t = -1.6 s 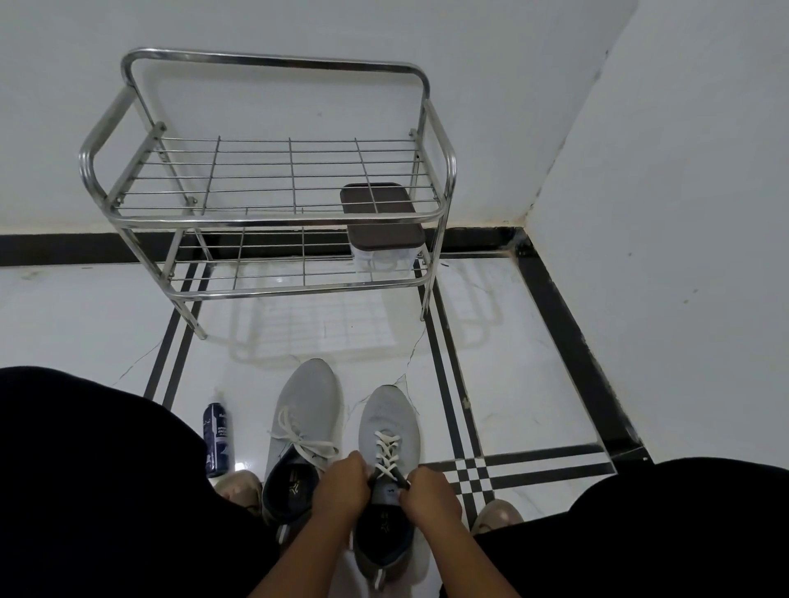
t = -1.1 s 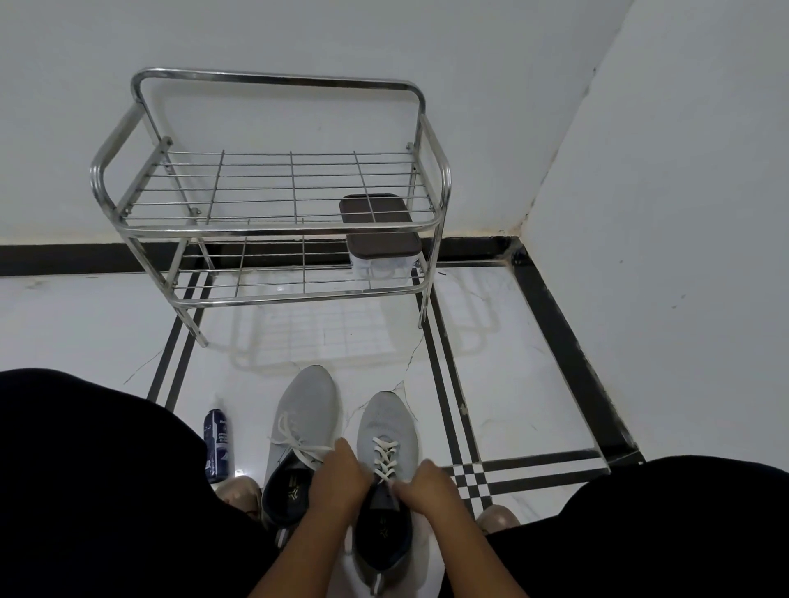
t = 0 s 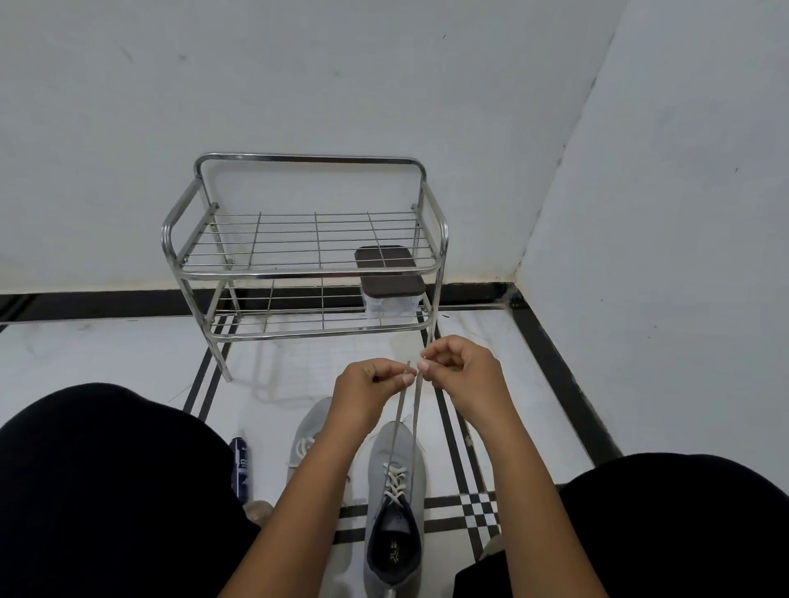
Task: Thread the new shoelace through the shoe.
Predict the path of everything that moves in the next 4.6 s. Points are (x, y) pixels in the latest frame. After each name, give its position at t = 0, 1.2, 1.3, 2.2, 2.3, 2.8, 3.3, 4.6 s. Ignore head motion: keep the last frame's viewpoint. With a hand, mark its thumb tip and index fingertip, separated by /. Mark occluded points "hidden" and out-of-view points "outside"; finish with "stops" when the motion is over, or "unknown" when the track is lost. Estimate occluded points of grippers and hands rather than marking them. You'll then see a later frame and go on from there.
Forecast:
white shoelace: (399, 454) (396, 449) (397, 450) (394, 484) (394, 485) (394, 482) (400, 445) (398, 449)
left hand: (413, 378)/(416, 372) (416, 393)/(406, 385) (401, 428)/(393, 419) (380, 501)/(375, 505) (376, 496)/(374, 509) (377, 489)/(363, 494) (396, 389)/(405, 383) (417, 377)/(425, 375)
right hand: (421, 363)/(422, 357) (426, 358)/(422, 358) (437, 358)/(435, 358) (423, 498)/(421, 501) (423, 499)/(422, 501) (424, 488)/(421, 487) (422, 368)/(417, 369) (419, 356)/(416, 357)

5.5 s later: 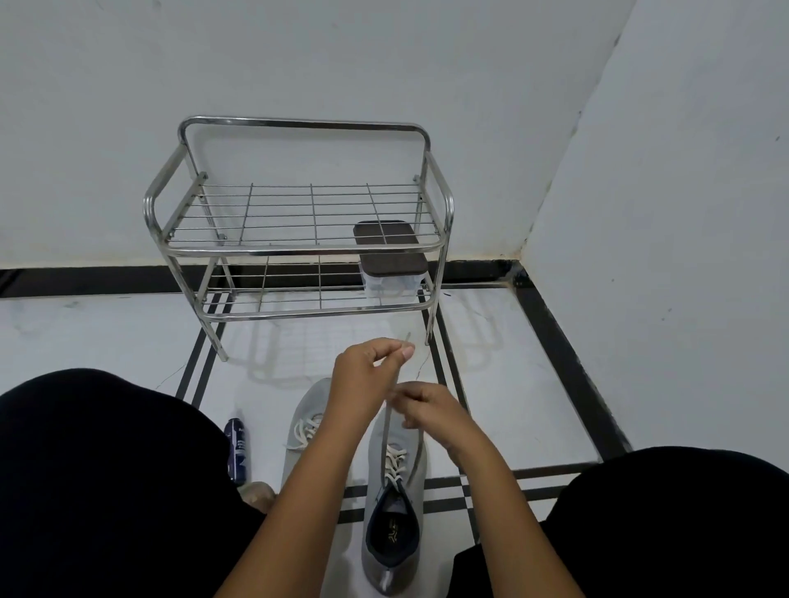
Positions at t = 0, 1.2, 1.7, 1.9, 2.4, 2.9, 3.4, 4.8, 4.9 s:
white shoelace: (392, 441) (394, 450) (393, 467) (394, 468) (392, 470) (392, 456) (393, 453) (394, 466) (394, 466)
left hand: (408, 347)/(412, 344) (269, 416)/(289, 412) (383, 476)/(381, 476) (359, 469)/(360, 472) (367, 469)/(359, 477) (361, 452)/(371, 456) (366, 447)/(372, 452) (389, 471)/(400, 466) (389, 469)/(398, 466)
right hand: (388, 393)/(379, 396) (472, 411)/(469, 422) (403, 488)/(399, 486) (417, 490)/(419, 493) (415, 485)/(416, 493) (413, 455)/(404, 459) (420, 441)/(414, 452) (398, 481)/(388, 466) (398, 476)/(390, 463)

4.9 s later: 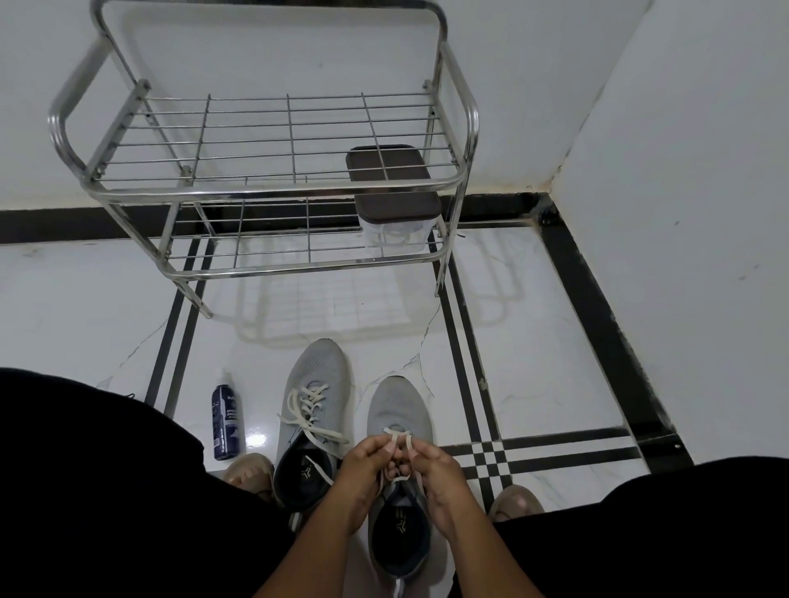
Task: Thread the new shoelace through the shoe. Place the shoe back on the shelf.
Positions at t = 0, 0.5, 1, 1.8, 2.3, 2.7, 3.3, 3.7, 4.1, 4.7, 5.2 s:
gray sneaker: (401, 481) (401, 481) (401, 481) (401, 481) (401, 481) (401, 481) (401, 481) (401, 481) (401, 481) (375, 421) (368, 412)
white shoelace: (399, 444) (399, 444) (396, 448) (392, 454) (392, 455) (389, 447) (390, 444) (395, 444) (395, 440) (379, 403) (367, 386)
left hand: (393, 448)/(404, 444) (395, 451)/(398, 448) (401, 455)/(402, 465) (392, 463)/(382, 450) (388, 452)/(396, 449) (378, 450)/(377, 443) (367, 447)/(349, 447) (376, 445)/(361, 440) (295, 447)/(286, 431) (286, 463)/(290, 475) (279, 447)/(283, 454)
right hand: (404, 457)/(396, 440) (406, 448)/(401, 449) (401, 451)/(387, 444) (399, 455)/(400, 456) (399, 461)/(404, 465) (420, 446)/(422, 464) (434, 443)/(425, 452) (435, 441)/(421, 452) (408, 501)/(417, 495) (399, 448)/(400, 463) (400, 424)/(398, 436)

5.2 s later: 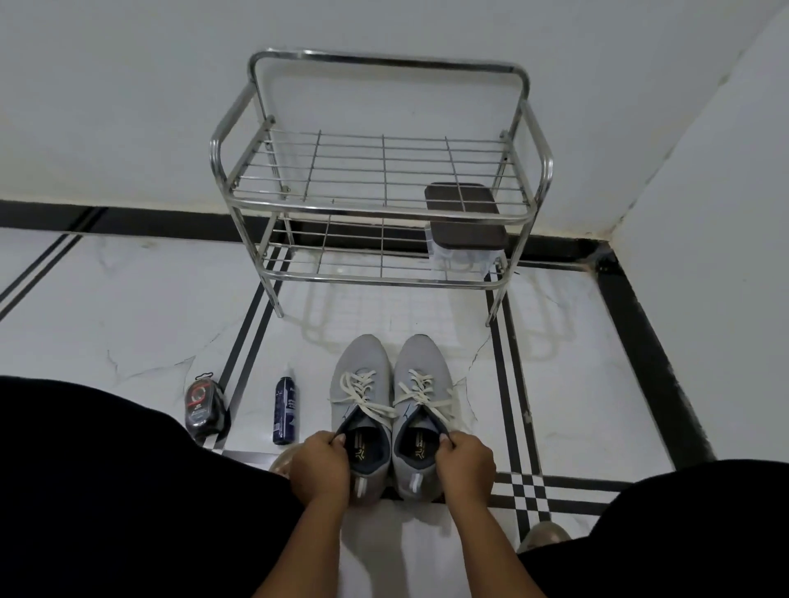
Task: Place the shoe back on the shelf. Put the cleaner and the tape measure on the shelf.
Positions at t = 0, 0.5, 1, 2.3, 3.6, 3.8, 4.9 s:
gray sneaker: (422, 415) (383, 353) (360, 159) (355, 145) (364, 170) stops
gray sneaker: (361, 415) (297, 344) (280, 165) (292, 142) stops
white shoelace: (420, 393) (390, 302) (364, 103) (355, 97) hidden hidden (357, 105)
dark blue spray bottle: (285, 407) (285, 407) hidden hidden (293, 413) (296, 421) outside
gray and red oval case (tape measure): (205, 407) hidden hidden hidden (204, 392) (208, 397) outside
left hand: (337, 435)/(338, 443) (250, 342)/(255, 356) (235, 126)/(231, 145) (296, 174)/(263, 116) (223, 391)/(187, 396) (227, 397)/(193, 400) outside
right hand: (448, 434)/(443, 446) (425, 360)/(437, 402) (394, 140)/(401, 153) (327, 162)/(353, 127) (274, 393)/(295, 390) (265, 398)/(288, 401) outside

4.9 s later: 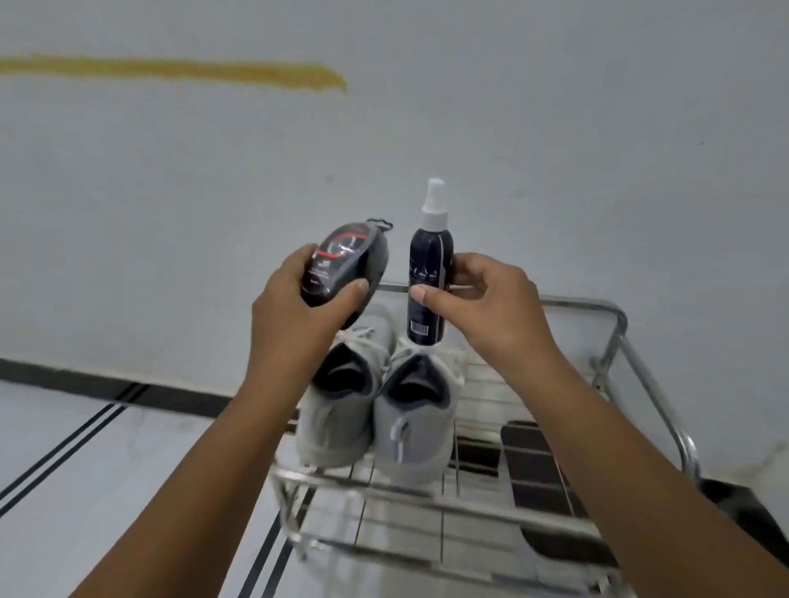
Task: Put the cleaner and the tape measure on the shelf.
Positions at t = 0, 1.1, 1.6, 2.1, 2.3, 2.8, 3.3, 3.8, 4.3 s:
dark blue spray bottle: (429, 271) outside outside outside outside outside stops
gray and red oval case (tape measure): (345, 265) outside outside outside outside outside outside outside outside
left hand: (364, 282)/(336, 247) outside outside outside outside outside outside outside outside
right hand: (412, 291)/(424, 267) outside outside outside outside outside outside outside outside

